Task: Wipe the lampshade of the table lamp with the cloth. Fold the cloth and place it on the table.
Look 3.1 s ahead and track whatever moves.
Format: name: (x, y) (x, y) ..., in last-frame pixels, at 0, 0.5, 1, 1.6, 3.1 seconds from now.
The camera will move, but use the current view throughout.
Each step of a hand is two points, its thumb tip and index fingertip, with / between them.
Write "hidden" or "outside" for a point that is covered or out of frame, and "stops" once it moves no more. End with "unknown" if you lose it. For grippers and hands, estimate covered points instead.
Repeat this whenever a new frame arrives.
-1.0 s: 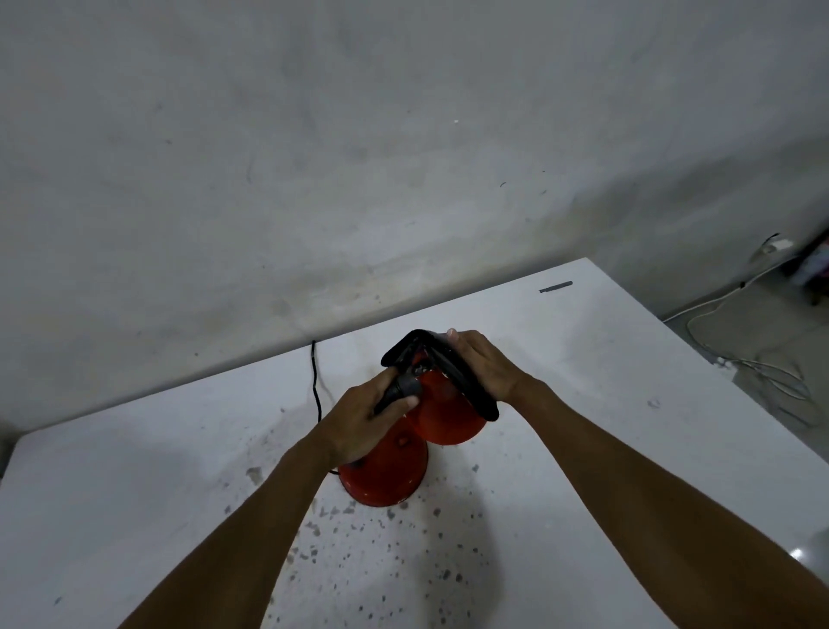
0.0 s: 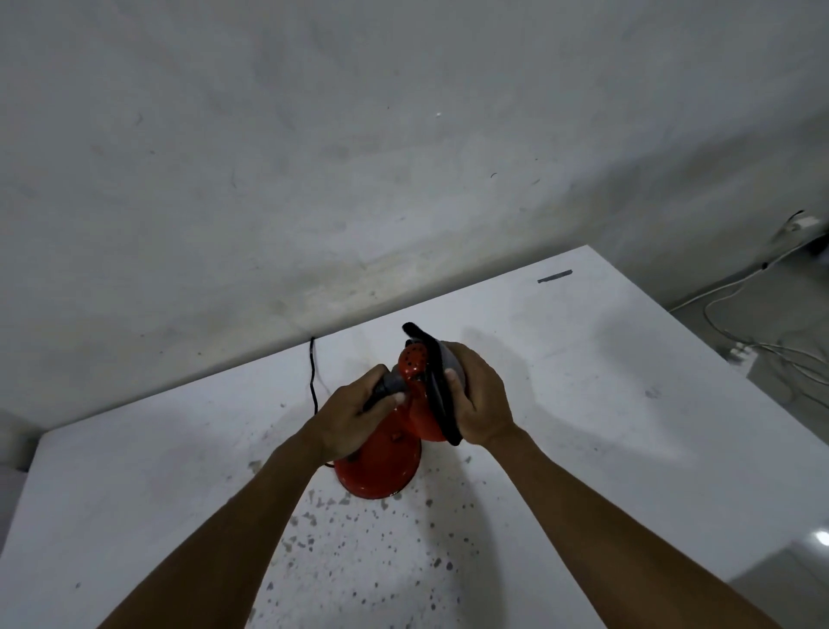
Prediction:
grey cloth with black edging: (440, 379) (443, 395) (450, 410) (497, 463) (589, 410)
left hand: (404, 393)/(398, 396) (404, 394)/(397, 397) (403, 396)/(392, 401) (398, 421)/(388, 403) (558, 406)/(546, 404)
right hand: (445, 358)/(433, 343) (415, 405)/(452, 350) (401, 438)/(477, 378) (474, 470)/(491, 457) (606, 384)/(612, 384)

